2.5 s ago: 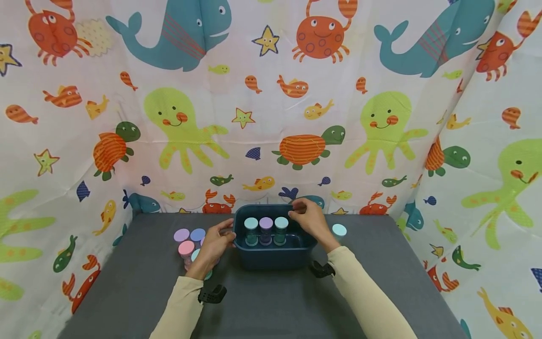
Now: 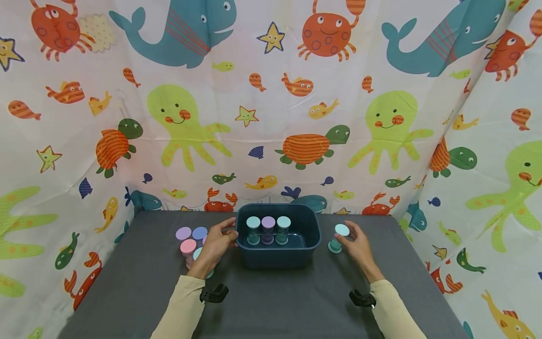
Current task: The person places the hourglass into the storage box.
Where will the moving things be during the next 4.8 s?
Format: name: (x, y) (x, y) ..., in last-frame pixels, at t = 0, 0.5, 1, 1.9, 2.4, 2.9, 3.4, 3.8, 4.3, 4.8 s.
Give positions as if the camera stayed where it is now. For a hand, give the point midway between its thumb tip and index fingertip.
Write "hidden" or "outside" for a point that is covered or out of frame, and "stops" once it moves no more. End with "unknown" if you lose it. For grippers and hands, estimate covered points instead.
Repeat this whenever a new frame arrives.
teal hourglass: (338, 239) (338, 238) (342, 235) (339, 217) (333, 212) (314, 212) (293, 218) (280, 226) (267, 235) (259, 240)
right hand: (342, 227) (341, 229) (345, 225) (342, 206) (335, 201) (316, 201) (294, 209) (279, 217) (266, 228) (258, 234)

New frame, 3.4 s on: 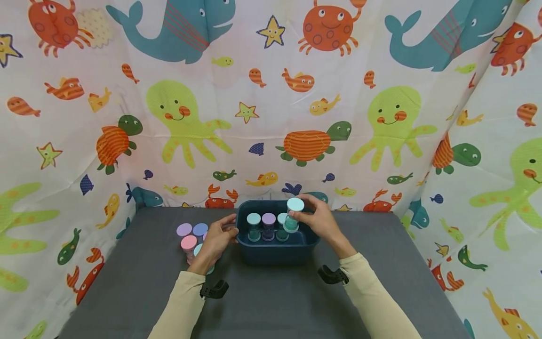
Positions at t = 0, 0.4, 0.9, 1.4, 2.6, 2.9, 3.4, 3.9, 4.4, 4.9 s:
teal hourglass: (293, 215) (280, 223) (267, 232) (259, 236) (253, 242) stops
right hand: (294, 205) (280, 214) (266, 225) (259, 231) (254, 239) (254, 238) (258, 233) (273, 218) (298, 205) (318, 207)

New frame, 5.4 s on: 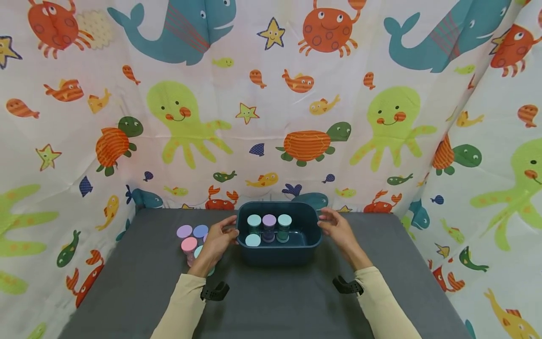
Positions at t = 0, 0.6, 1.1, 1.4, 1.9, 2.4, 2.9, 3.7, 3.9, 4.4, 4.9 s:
left hand: (241, 222) (241, 222) (235, 224) (230, 229) (216, 239) (206, 246) (200, 254) (201, 258) (204, 258) (207, 251) (210, 253)

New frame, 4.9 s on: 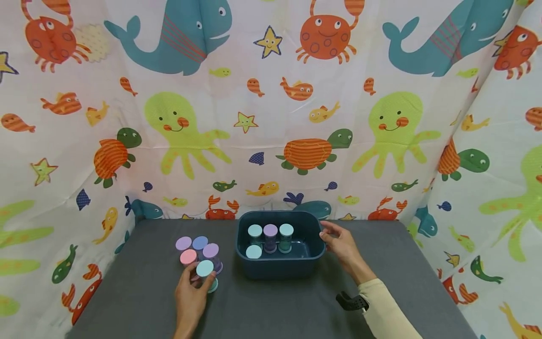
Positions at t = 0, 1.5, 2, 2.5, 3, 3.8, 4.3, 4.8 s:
teal hourglass: (207, 277) (219, 265) (230, 252) (248, 237) (266, 233) (287, 240) (293, 243) (296, 246)
left hand: (209, 266) (222, 250) (234, 237) (253, 223) (270, 219) (293, 230) (300, 235) (302, 239)

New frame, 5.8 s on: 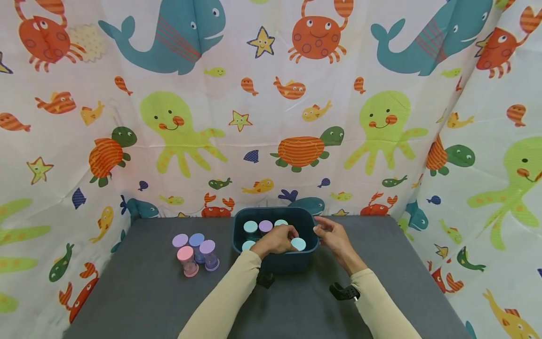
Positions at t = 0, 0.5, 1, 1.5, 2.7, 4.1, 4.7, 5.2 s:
left hand: (300, 245) (301, 245) (303, 238) (296, 232) (255, 235) (183, 250) (189, 253) (190, 253)

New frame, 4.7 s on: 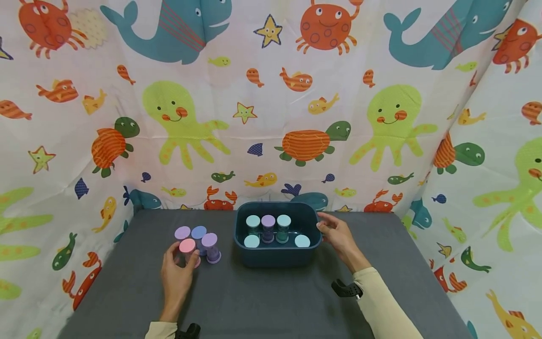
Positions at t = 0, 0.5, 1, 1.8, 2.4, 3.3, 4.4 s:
pink hourglass: (190, 253) (191, 254) (191, 257) (190, 253) (208, 236) (248, 223) (276, 226)
left hand: (191, 246) (192, 246) (192, 247) (193, 240) (210, 224) (252, 210) (281, 217)

